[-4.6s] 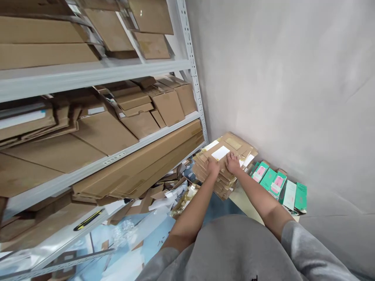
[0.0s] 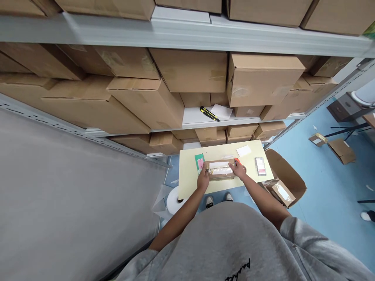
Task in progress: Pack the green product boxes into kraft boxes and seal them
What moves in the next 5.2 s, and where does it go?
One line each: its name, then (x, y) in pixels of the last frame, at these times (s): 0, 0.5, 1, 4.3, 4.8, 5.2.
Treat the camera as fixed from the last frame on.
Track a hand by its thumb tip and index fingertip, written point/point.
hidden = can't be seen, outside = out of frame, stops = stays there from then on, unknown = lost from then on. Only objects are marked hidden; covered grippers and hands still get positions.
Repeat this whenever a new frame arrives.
kraft box with white labels: (220, 169) (220, 170) (220, 169) (211, 160) (144, 179) (174, 180)
left hand: (208, 170)/(204, 164) (209, 167)/(205, 162) (210, 167)/(206, 166) (205, 169)/(194, 161) (136, 197)/(128, 197) (142, 234)/(141, 226)
right hand: (228, 164)/(231, 161) (228, 163)/(230, 160) (230, 164)/(232, 162) (224, 157)/(226, 154) (180, 174)/(178, 171) (160, 204)/(161, 203)

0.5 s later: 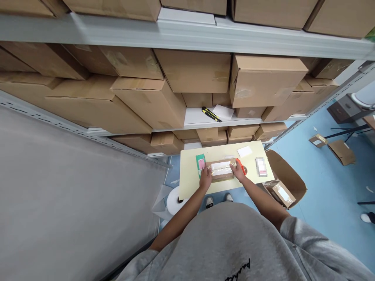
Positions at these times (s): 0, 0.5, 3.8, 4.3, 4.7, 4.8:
kraft box with white labels: (221, 170) (222, 170) (212, 160) (145, 178) (175, 180) (175, 180)
left hand: (211, 167)/(206, 163) (211, 167)/(207, 166) (207, 169)/(196, 162) (138, 197)/(130, 197) (143, 234)/(143, 226) (140, 247)/(140, 238)
right hand: (229, 164)/(231, 160) (231, 164)/(233, 162) (226, 158)/(228, 154) (181, 174)/(180, 171) (162, 203)/(162, 203) (157, 215)/(158, 214)

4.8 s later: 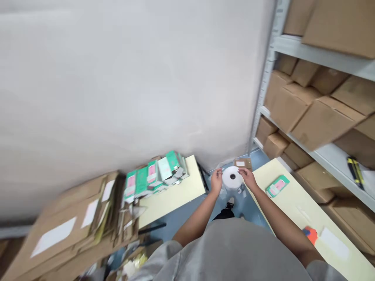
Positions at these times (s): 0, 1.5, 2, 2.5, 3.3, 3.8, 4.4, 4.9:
kraft box with square white label: (64, 222) outside outside (152, 204) (321, 234) (303, 202) (310, 206) (315, 217)
left hand: (219, 171)/(222, 168) outside outside/(5, 246) (158, 185)/(160, 177) (285, 202)/(283, 193) (276, 188)/(275, 182) (277, 197)/(281, 188) (283, 203)/(287, 184)
right hand: (239, 171)/(238, 171) (77, 231)/(73, 226) (98, 190)/(118, 169) (214, 182)/(222, 175) (338, 263)/(341, 262) (320, 235)/(321, 237) (318, 231)/(318, 220) (319, 232)/(321, 225)

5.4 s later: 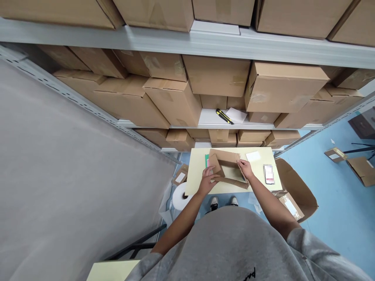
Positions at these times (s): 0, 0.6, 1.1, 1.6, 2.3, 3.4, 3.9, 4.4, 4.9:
green product box: (207, 161) (207, 161) (207, 161) (207, 161) (209, 163) (201, 165) (202, 164) (202, 167) (202, 167)
left hand: (218, 179)/(219, 176) (218, 172)/(214, 171) (223, 171)/(218, 158) (219, 172)/(218, 164) (211, 171)/(204, 166) (202, 174)/(193, 167) (204, 161)/(202, 155) (220, 167)/(223, 158) (229, 176)/(229, 160)
right hand: (237, 160)/(238, 166) (236, 165)/(238, 158) (242, 163)/(240, 164) (240, 165)/(240, 160) (232, 174)/(229, 165) (232, 172)/(231, 155) (231, 175)/(229, 159) (248, 171)/(248, 170) (248, 171)/(248, 171)

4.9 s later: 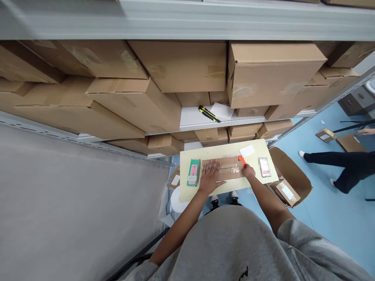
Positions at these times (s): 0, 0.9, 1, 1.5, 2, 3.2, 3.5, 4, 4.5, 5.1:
kraft box with square white label: (222, 169) (223, 169) (223, 170) (221, 170) (221, 170) (218, 177) stops
orange and blue tape dispenser: (243, 163) (245, 163) (245, 163) (245, 163) (246, 155) (234, 162) (235, 163) (232, 165) (233, 166) (244, 167)
left hand: (223, 179)/(221, 162) (223, 180)/(221, 163) (223, 180)/(221, 163) (223, 180)/(222, 164) (224, 176)/(222, 164) (216, 154)/(221, 160) (220, 156)/(226, 164) (220, 160)/(220, 159) (219, 163)/(216, 163) (196, 169)/(191, 170)
right hand: (244, 168)/(243, 167) (247, 170)/(246, 166) (247, 170)/(246, 166) (245, 165)/(246, 166) (249, 155)/(247, 156) (238, 157)/(237, 163) (239, 155)/(240, 163) (236, 157)/(238, 165) (234, 160)/(246, 164) (245, 161)/(258, 164)

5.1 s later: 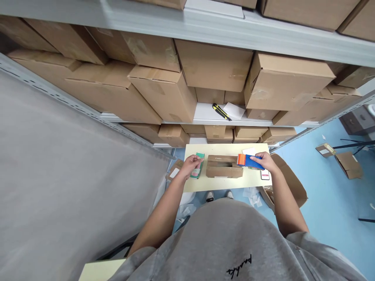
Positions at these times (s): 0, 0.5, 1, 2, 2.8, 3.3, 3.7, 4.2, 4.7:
orange and blue tape dispenser: (250, 162) (250, 162) (250, 161) (242, 162) (243, 162) (242, 163) (242, 163) (248, 162) (261, 164)
left hand: (204, 159)/(198, 160) (207, 159)/(202, 162) (214, 167)/(203, 160) (211, 165)/(201, 159) (205, 161)/(201, 164) (209, 160)/(203, 159) (223, 179)/(224, 156) (217, 175)/(224, 157) (217, 175)/(224, 158)
right hand: (251, 157)/(261, 162) (250, 159)/(261, 164) (251, 156)/(259, 163) (242, 156)/(244, 161) (242, 157)/(244, 161) (243, 159)/(243, 162) (242, 159)/(243, 163) (247, 160)/(256, 163) (260, 162)/(270, 164)

